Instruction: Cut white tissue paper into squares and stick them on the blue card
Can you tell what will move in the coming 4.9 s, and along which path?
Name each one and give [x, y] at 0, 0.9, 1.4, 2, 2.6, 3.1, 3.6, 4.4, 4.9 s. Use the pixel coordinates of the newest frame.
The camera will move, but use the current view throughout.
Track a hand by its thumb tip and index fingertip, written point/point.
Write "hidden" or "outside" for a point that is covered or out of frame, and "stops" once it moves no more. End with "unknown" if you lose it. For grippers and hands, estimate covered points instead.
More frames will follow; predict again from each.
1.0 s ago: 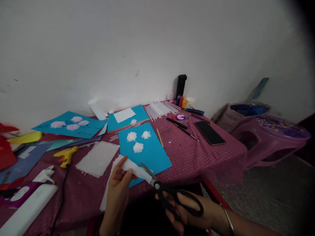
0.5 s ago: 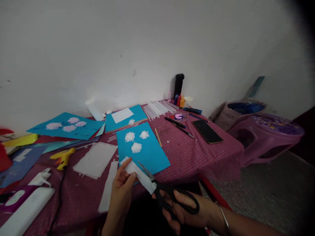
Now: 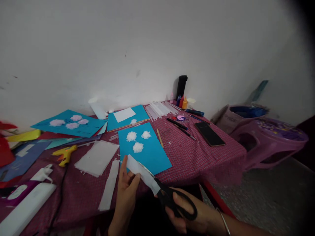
black-handled scissors: [163, 191] [163, 191] [162, 192] [163, 191] [168, 183] [167, 161] [164, 166] [144, 188] [146, 182]
white tissue paper strip: [142, 172] [147, 184] [149, 187] [150, 189] [140, 180] [130, 178] [125, 171] [117, 190] [101, 196]
left hand: [139, 172]/[124, 158] [145, 176]/[142, 177] [149, 179]/[146, 179] [149, 180]/[147, 180] [143, 179]/[139, 178] [135, 176]/[131, 169] [131, 168]/[128, 170] [124, 184]/[124, 177] [108, 189]/[110, 190]
right hand: [176, 193]/[162, 203] [180, 199]/[162, 204] [177, 202]/[163, 207] [177, 199]/[161, 203] [182, 192]/[164, 190] [177, 168]/[168, 155] [176, 177]/[162, 161] [161, 196]/[142, 178] [151, 201]/[143, 178]

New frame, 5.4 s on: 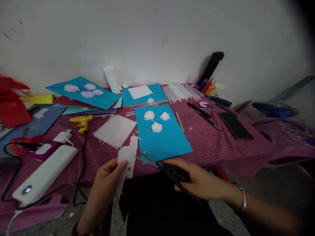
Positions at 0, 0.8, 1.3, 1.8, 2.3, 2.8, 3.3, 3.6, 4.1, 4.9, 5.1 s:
black-handled scissors: [167, 169] [195, 174] stops
white tissue paper strip: [124, 167] [153, 175] [169, 196] [182, 200] [188, 205] [186, 189] [203, 188] [196, 182] [189, 189] [202, 199] [197, 192]
left hand: [130, 162]/[128, 163] [155, 176]/[154, 171] [166, 181]/[165, 178] [182, 184]/[176, 184] [191, 216]/[195, 197] [177, 204]/[181, 208] [167, 183]/[166, 161] [200, 193]/[191, 164] [192, 184]/[184, 172] [196, 184]/[189, 187] [191, 180]/[184, 178]
right hand: [177, 184]/[163, 162] [173, 183]/[167, 159] [177, 181]/[183, 178] [189, 187]/[194, 186] [201, 185]/[207, 187] [200, 172]/[207, 173] [211, 171]/[218, 176] [207, 174]/[213, 177] [195, 178]/[203, 179] [203, 181]/[212, 181] [202, 179]/[211, 181]

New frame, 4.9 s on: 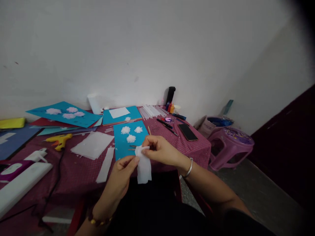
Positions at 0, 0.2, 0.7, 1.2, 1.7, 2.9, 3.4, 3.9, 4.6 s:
black-handled scissors: [134, 148] [134, 148] [134, 148] [134, 148] [134, 148] [134, 148] [145, 146] [145, 146] [136, 110]
white tissue paper strip: [144, 165] [142, 163] [140, 162] [144, 169] [144, 167] [142, 169] [113, 171] [84, 144] [121, 112]
left hand: [141, 158]/[140, 164] [140, 158]/[138, 160] [136, 157]/[135, 161] [143, 162]/[141, 158] [145, 180]/[152, 169] [145, 162]/[145, 159] [116, 170]/[115, 172] [93, 136]/[88, 137] [123, 111]/[120, 113]
right hand: [142, 153]/[147, 152] [143, 153]/[147, 153] [143, 157]/[138, 146] [143, 159]/[136, 148] [148, 153]/[141, 147] [148, 151]/[141, 147] [153, 155]/[146, 148] [158, 151]/[148, 146] [139, 111]/[133, 118]

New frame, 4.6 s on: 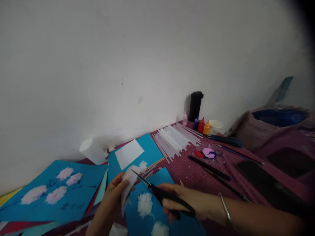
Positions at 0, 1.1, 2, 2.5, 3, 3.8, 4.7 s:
black-handled scissors: [157, 192] [154, 171] [151, 171] [152, 170] [150, 173] [150, 170] [148, 171]
white tissue paper strip: [127, 184] hidden [134, 171] [133, 172] [131, 169] hidden [135, 166]
right hand: [165, 205]/[154, 197] [156, 176]/[157, 180] [154, 175]/[157, 179] [153, 176]/[157, 179] [156, 178]/[157, 183] [153, 174]/[157, 178] [151, 175]/[155, 179]

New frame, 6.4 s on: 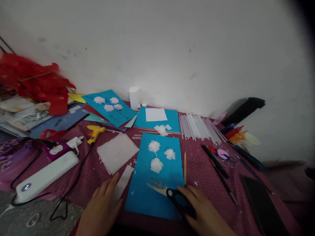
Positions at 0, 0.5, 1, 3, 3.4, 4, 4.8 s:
black-handled scissors: [174, 196] [172, 200] [172, 193] [169, 183] stops
white tissue paper strip: [122, 184] [121, 177] [116, 170] [159, 166] [154, 163] [161, 168] [162, 164]
left hand: [118, 196]/[118, 176] [111, 188]/[117, 171] [125, 164]/[127, 164] [162, 169]/[160, 180] [161, 155]/[163, 158] [165, 170]/[167, 175] [164, 170]/[167, 176]
right hand: [191, 216]/[177, 189] [191, 223]/[175, 193] [176, 217]/[166, 188] [163, 165]/[161, 166] [165, 168]/[161, 169] [164, 165]/[162, 168] [164, 155]/[163, 158]

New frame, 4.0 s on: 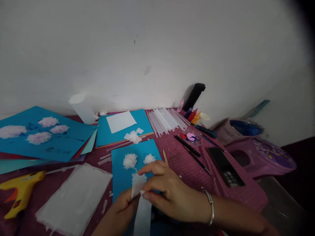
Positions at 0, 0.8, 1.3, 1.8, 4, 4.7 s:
black-handled scissors: [157, 216] [157, 216] [157, 216] [157, 216] [158, 208] [145, 146]
white tissue paper strip: [142, 206] [143, 196] [142, 196] [142, 192] [78, 138] [120, 147]
left hand: [149, 195]/[153, 198] [148, 195]/[154, 196] [132, 177]/[148, 187] [142, 182]/[145, 189] [79, 134]/[78, 127] [125, 137]/[125, 130]
right hand: [145, 197]/[144, 201] [142, 183]/[143, 183] [143, 174]/[145, 174] [143, 172]/[145, 173] [180, 223]/[159, 201] [154, 151]/[142, 148]

